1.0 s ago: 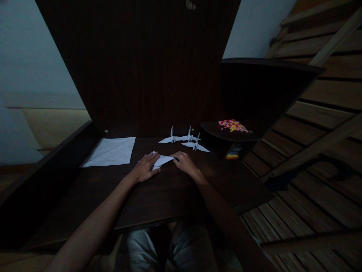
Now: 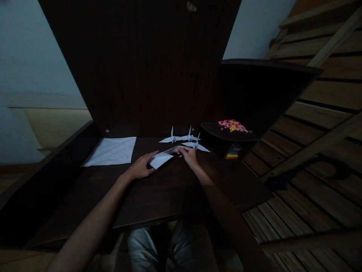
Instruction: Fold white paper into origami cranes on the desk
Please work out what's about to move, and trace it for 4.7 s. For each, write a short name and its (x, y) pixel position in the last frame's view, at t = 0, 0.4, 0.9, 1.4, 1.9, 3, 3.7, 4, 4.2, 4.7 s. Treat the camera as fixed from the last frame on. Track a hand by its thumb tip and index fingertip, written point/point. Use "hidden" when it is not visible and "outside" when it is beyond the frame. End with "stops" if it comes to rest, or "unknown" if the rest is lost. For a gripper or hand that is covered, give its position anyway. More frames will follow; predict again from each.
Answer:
left hand: (156, 169)/(158, 151) (155, 157)/(155, 156) (154, 155)/(152, 156) (154, 155)/(152, 155) (155, 156)/(152, 157) (160, 158)/(159, 156) (155, 165)/(160, 159) (159, 165)/(162, 158) stops
right hand: (179, 147)/(176, 151) (180, 145)/(179, 153) (182, 145)/(180, 147) (179, 147)/(179, 148) (177, 147)/(177, 150) (169, 156)/(168, 152) (167, 163)/(163, 158) stops

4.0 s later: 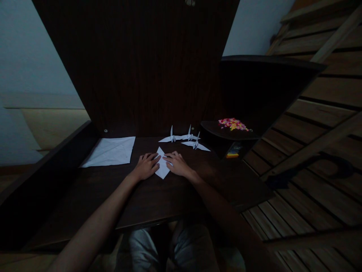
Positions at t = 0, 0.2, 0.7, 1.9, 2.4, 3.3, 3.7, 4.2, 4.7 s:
left hand: (159, 165)/(162, 158) (159, 164)/(162, 156) (159, 164)/(161, 157) (157, 172)/(157, 162) (156, 171)/(156, 163) (155, 165)/(157, 161) (155, 161)/(156, 160) (155, 160)/(155, 157) (155, 157)/(154, 157)
right hand: (166, 163)/(161, 159) (166, 163)/(161, 158) (166, 165)/(161, 158) (167, 177)/(162, 160) (168, 171)/(162, 159) (168, 162)/(162, 157) (166, 161)/(163, 156) (165, 161)/(164, 153) (167, 156)/(166, 151)

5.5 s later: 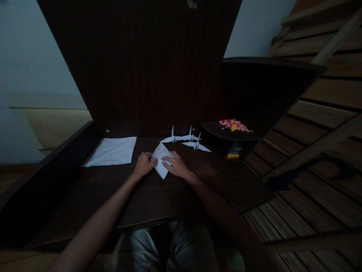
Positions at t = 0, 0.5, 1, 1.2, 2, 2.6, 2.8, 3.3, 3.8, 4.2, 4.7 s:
left hand: (156, 158)/(154, 157) (152, 156)/(156, 160) (147, 158)/(153, 158) (151, 160)/(155, 157) (153, 159)/(155, 154) (156, 161)/(157, 153) (156, 162)/(156, 153) (157, 163)/(157, 154) (156, 161)/(156, 154) (158, 163)/(158, 162) (159, 165)/(160, 162)
right hand: (162, 163)/(161, 160) (163, 163)/(161, 160) (162, 164)/(161, 160) (162, 164)/(161, 160) (161, 164)/(161, 160) (162, 164)/(161, 161) (162, 164)/(160, 160) (160, 170)/(160, 160) (161, 175)/(161, 160) stops

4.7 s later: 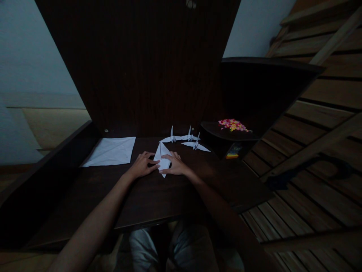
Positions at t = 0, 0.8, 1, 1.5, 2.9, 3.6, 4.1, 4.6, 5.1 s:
right hand: (160, 173)/(160, 158) (169, 162)/(170, 149) (169, 162)/(169, 150) (170, 161)/(169, 150) (169, 159)/(167, 149) (169, 159)/(167, 151) (169, 158)/(168, 152) (168, 159)/(167, 156) (167, 159)/(167, 158)

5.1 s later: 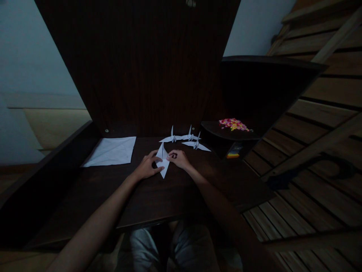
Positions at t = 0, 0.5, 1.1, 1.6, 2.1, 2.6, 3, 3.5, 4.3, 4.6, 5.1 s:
left hand: (163, 168)/(162, 163) (163, 169)/(163, 161) (165, 170)/(166, 160) (166, 171)/(168, 161) (163, 169)/(165, 162) (163, 166)/(166, 162) (164, 168)/(169, 162) (162, 168)/(168, 162) (150, 159)/(150, 158) (149, 158)/(149, 159) (148, 156)/(147, 157)
right hand: (167, 159)/(168, 157) (165, 159)/(168, 158) (170, 150)/(168, 150) (172, 151)/(169, 146) (170, 160)/(168, 155) (168, 159)/(169, 151) (165, 160)/(161, 156) (164, 161)/(163, 154) (172, 157)/(171, 158) (171, 158)/(171, 157) (172, 155)/(170, 153)

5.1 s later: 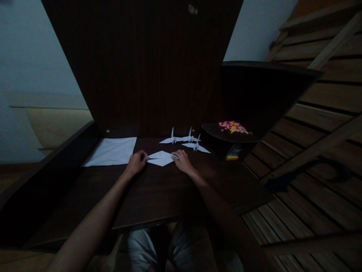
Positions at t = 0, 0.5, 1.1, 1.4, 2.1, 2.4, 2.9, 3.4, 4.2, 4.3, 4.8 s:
white folded origami paper: (161, 159) (161, 157) (161, 156) (161, 155) (159, 153) (157, 151) (155, 151) (150, 153) (160, 161) (161, 162) (163, 164)
left hand: (148, 157)/(147, 158) (146, 154)/(147, 154) (147, 152)/(144, 150) (146, 150)/(143, 147) (142, 147)/(137, 144) (153, 152)/(151, 151) (154, 152)/(151, 153) (156, 153)/(152, 150) (154, 155)/(147, 147) (157, 158)/(153, 149) (161, 163)/(162, 163)
right hand: (172, 156)/(170, 154) (173, 155)/(172, 157) (174, 154)/(173, 155) (174, 153)/(172, 154) (176, 153)/(174, 153) (174, 152)/(173, 151) (170, 155)/(170, 153) (166, 157)/(166, 156) (169, 160)/(165, 157) (169, 161)/(165, 158) (166, 162)/(165, 159)

